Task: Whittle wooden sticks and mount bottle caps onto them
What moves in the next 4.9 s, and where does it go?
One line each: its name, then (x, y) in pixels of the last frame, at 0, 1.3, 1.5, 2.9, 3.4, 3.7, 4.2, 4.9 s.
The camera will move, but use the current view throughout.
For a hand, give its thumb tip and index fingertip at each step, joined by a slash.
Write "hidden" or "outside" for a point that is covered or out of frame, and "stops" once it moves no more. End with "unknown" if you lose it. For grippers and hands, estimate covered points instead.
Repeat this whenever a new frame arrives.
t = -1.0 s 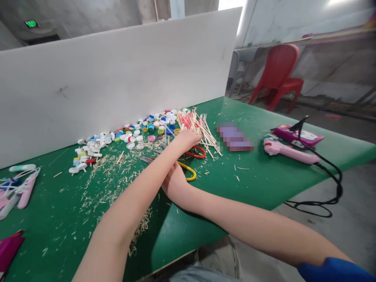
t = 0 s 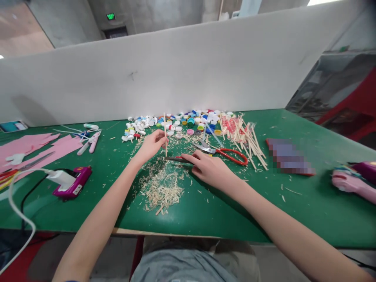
right hand: (194, 166)/(183, 156) (190, 168)/(179, 159) (190, 166)/(180, 158) (185, 168)/(175, 158) (185, 170)/(175, 160) (185, 168)/(175, 156) (184, 169)/(175, 158) (185, 170)/(175, 160)

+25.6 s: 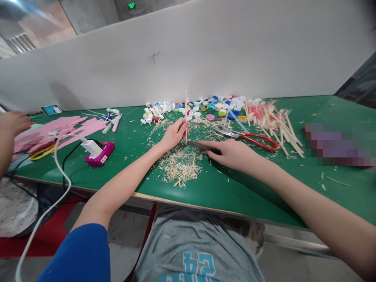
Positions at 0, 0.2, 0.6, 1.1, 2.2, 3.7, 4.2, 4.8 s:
right hand: (208, 151)/(199, 142) (208, 151)/(199, 143) (207, 151)/(199, 143) (208, 151)/(199, 143) (208, 150)/(197, 141) (203, 147)/(193, 138) stops

